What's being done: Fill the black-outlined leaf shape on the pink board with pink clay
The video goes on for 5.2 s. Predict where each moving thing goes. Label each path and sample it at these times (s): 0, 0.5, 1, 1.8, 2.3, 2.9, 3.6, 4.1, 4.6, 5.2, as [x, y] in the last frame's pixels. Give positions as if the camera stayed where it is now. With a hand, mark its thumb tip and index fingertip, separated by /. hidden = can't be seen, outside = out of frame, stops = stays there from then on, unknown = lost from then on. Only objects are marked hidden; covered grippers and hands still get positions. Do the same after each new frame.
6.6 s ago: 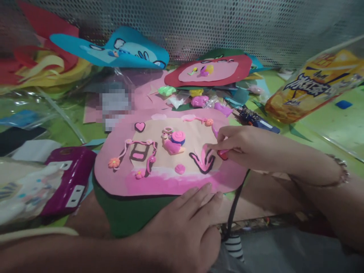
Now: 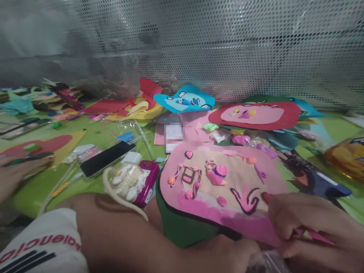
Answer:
pink clay sculpting tool: hidden hidden [303, 224] [294, 200] [291, 197] [274, 191] [277, 191] [279, 191] [273, 189] [281, 203]
left hand: [238, 253]/[240, 240] [221, 223]/[235, 229] [125, 150]/[141, 140] unknown

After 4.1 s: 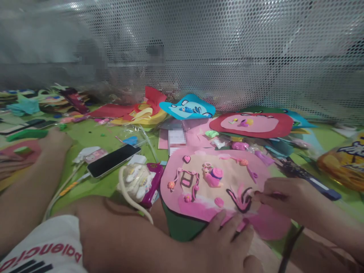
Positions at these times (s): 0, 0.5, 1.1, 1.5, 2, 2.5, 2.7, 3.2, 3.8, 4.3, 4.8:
pink clay sculpting tool: [277, 193] [272, 192] [279, 205] [275, 199] [279, 199] [276, 197] [279, 200] [281, 194] [280, 184] [276, 182] [276, 186]
left hand: [252, 255]/[251, 232] [252, 253]/[251, 230] [252, 257]/[250, 232] [253, 254]/[250, 231] [254, 257]/[252, 235] [252, 254]/[250, 230] [252, 255]/[250, 230] [249, 256]/[244, 251] [248, 257]/[243, 260] [246, 254]/[240, 262] [253, 257]/[247, 246]
right hand: [254, 194]/[272, 204] [259, 192]/[250, 195] [256, 200]/[285, 212] [257, 199]/[254, 206] [256, 196]/[269, 208] [256, 195]/[255, 201] [254, 197]/[274, 210] [254, 192]/[272, 207] [256, 181]/[262, 195] [255, 182]/[263, 197] [257, 186]/[251, 188]

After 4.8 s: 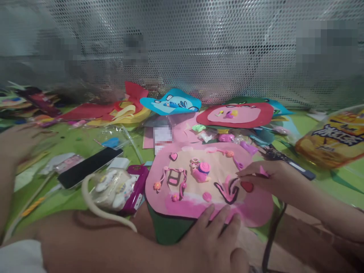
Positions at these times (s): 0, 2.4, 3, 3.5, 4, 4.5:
left hand: [241, 248]/[236, 237] outside unknown
right hand: [243, 177]/[238, 179] [241, 183]/[241, 191] [241, 183]/[236, 185] [241, 186]/[237, 189] [239, 186]/[238, 189] [240, 189]/[236, 189]

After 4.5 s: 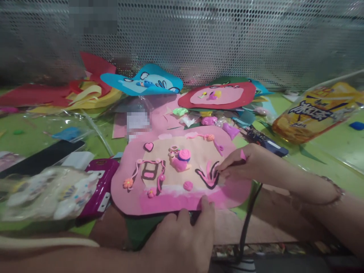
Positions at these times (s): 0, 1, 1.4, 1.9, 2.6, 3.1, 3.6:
pink clay sculpting tool: [242, 155] [243, 149] [245, 151] [243, 151] [237, 163] stops
right hand: [220, 174]/[217, 174] [222, 166]/[223, 172] [219, 166]/[230, 177] [222, 166]/[223, 172] stops

